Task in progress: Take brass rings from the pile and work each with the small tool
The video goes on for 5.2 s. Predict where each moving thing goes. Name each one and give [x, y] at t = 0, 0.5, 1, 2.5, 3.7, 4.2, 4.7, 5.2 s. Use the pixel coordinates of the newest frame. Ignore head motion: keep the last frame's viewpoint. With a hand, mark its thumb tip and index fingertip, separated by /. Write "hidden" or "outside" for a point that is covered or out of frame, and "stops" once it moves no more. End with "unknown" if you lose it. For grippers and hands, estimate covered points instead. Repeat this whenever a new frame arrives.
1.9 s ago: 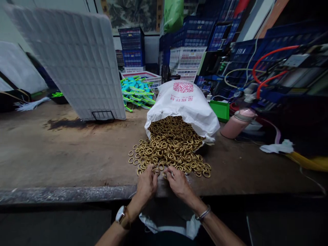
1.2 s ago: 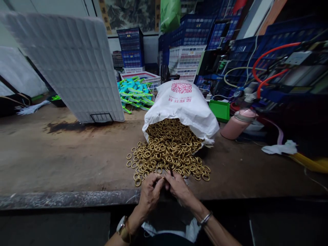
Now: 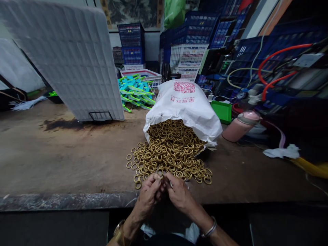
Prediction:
small dark trimming knife: [168, 181] [165, 182] [161, 178] [175, 181] [180, 193] [212, 177] [203, 185] [190, 190]
brass ring: [161, 178] [159, 177] [152, 194] hidden hidden hidden hidden hidden
brass ring: hidden hidden hidden [165, 187] [182, 212] [176, 235] hidden hidden
brass ring: hidden hidden hidden hidden hidden [207, 177] [192, 190] [178, 198]
left hand: [160, 177]/[160, 184] [160, 179]/[158, 187] [154, 193]/[159, 204] [166, 188]/[164, 195] [183, 213]/[178, 221] [186, 212]/[184, 212] [186, 199]/[182, 199] [178, 201]/[182, 204]
right hand: [168, 183]/[163, 182] [173, 190]/[163, 182] [168, 183]/[160, 178] [165, 184]/[167, 189] [193, 204]/[184, 196] [211, 180]/[212, 179] [194, 189]/[195, 188] [180, 193]/[180, 199]

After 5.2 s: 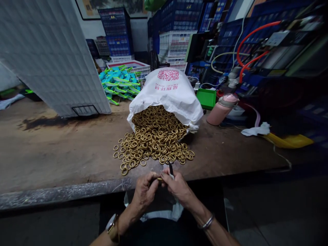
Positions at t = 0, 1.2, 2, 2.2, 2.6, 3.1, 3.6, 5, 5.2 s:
small dark trimming knife: [171, 169] [160, 182] [165, 157] [167, 160] [164, 167] [163, 167] [157, 177] [162, 160] [163, 161]
brass ring: [159, 178] [154, 178] [144, 195] [147, 186] hidden hidden hidden hidden hidden
brass ring: hidden hidden [162, 161] [162, 161] [154, 172] [154, 173] [150, 175] hidden hidden
left hand: [159, 180]/[163, 183] [155, 179]/[153, 187] [149, 180]/[151, 179] [151, 175]/[150, 178] [152, 172]/[154, 178] [153, 174]/[153, 180] [152, 174]/[150, 182] [152, 167]/[151, 165] [153, 164]/[153, 164]
right hand: [161, 173]/[163, 179] [167, 187]/[159, 183] [168, 160]/[166, 157] [166, 161]/[164, 160] [157, 169]/[157, 172] [156, 169]/[157, 174] [164, 183]/[156, 178] [162, 162]/[159, 161] [160, 161]/[158, 162]

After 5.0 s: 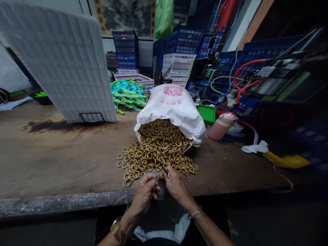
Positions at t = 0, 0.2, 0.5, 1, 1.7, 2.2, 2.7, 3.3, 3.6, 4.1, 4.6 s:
small dark trimming knife: [167, 172] [168, 173] [168, 174] [169, 171] [162, 180] [196, 168] [177, 168] [195, 157] [186, 161] [182, 162] [171, 146]
brass ring: [161, 174] [161, 175] [160, 175] [159, 178] [157, 182] hidden hidden hidden hidden hidden hidden
left hand: [158, 179]/[156, 177] [159, 176]/[158, 176] [161, 177]/[161, 184] [158, 177]/[158, 184] [157, 182]/[154, 191] [156, 206]/[154, 219] [155, 213]/[156, 217] [135, 178]/[129, 168] [146, 173]/[141, 163] [139, 163]/[137, 158] [138, 149]/[137, 145]
right hand: [166, 174]/[163, 173] [165, 173]/[163, 174] [162, 172]/[162, 178] [161, 171]/[162, 181] [171, 189]/[162, 182] [193, 169]/[196, 167] [177, 169]/[180, 167] [193, 157]/[195, 157] [185, 162]/[185, 159] [183, 163]/[181, 156] [169, 147]/[172, 142]

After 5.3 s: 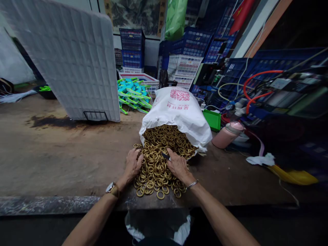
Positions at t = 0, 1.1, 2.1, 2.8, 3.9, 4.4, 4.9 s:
small dark trimming knife: [166, 156] [165, 209] [180, 203] [175, 198] [165, 205] [164, 192] [172, 187]
brass ring: [160, 195] [161, 197] [168, 207] [165, 205] [162, 213] [155, 215] [154, 213]
left hand: [142, 155]/[143, 151] [153, 209]/[152, 209] [170, 210]/[169, 217] [165, 206]/[165, 213] [163, 218]/[162, 227] [156, 207]/[158, 207] [160, 199]/[159, 200]
right hand: [169, 159]/[167, 149] [172, 213]/[162, 203] [173, 204]/[173, 212] [169, 200]/[167, 206] [171, 214]/[165, 208] [170, 198]/[165, 189] [172, 189]/[169, 186]

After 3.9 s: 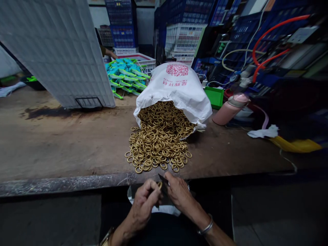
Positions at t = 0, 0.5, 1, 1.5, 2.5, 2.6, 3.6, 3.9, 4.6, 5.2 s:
small dark trimming knife: [163, 179] [162, 168] [170, 163] [179, 163] [174, 160] [174, 160] [165, 163] [172, 157] [169, 167] [162, 176]
brass ring: [159, 185] [153, 187] [152, 186] hidden hidden hidden hidden hidden hidden hidden
brass ring: hidden hidden [167, 164] [167, 162] [165, 164] [165, 164] [159, 165] hidden hidden hidden
brass ring: hidden hidden hidden hidden hidden hidden hidden [161, 165] [159, 171] [155, 171]
left hand: [159, 188]/[159, 196] [153, 180]/[155, 180] [157, 173]/[157, 175] [163, 163]/[164, 159] [164, 162]/[164, 165] [164, 162]/[163, 165] [159, 167]/[158, 170] [158, 169]/[157, 170] [158, 171]/[155, 177] [151, 167]/[154, 170]
right hand: [170, 186]/[164, 181] [168, 173]/[163, 166] [170, 165]/[167, 163] [172, 159]/[171, 162] [167, 157]/[168, 164] [167, 158]/[167, 164] [174, 170]/[168, 165] [166, 158]/[166, 167] [161, 164]/[162, 172] [163, 178]/[159, 178]

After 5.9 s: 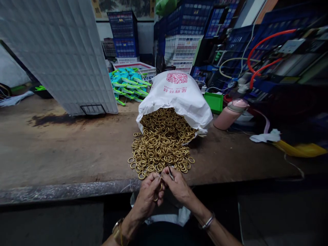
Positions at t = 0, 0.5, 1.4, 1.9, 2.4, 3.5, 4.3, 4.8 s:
small dark trimming knife: [171, 173] [171, 177] [166, 175] [196, 157] [197, 157] [170, 179] [163, 186] [167, 176]
brass ring: hidden hidden hidden hidden [192, 160] [161, 184] [157, 184] [159, 196]
left hand: [159, 176]/[160, 181] [158, 175]/[158, 180] [160, 180]/[158, 186] [161, 199]/[159, 202] [166, 205]/[167, 204] [162, 184]/[161, 190] [160, 183]/[157, 189] [156, 196]/[158, 204]
right hand: [162, 173]/[163, 179] [166, 175]/[164, 179] [176, 181]/[169, 175] [195, 159]/[196, 158] [195, 160]/[195, 161] [162, 178]/[165, 185] [171, 192]/[162, 185] [175, 181]/[167, 175]

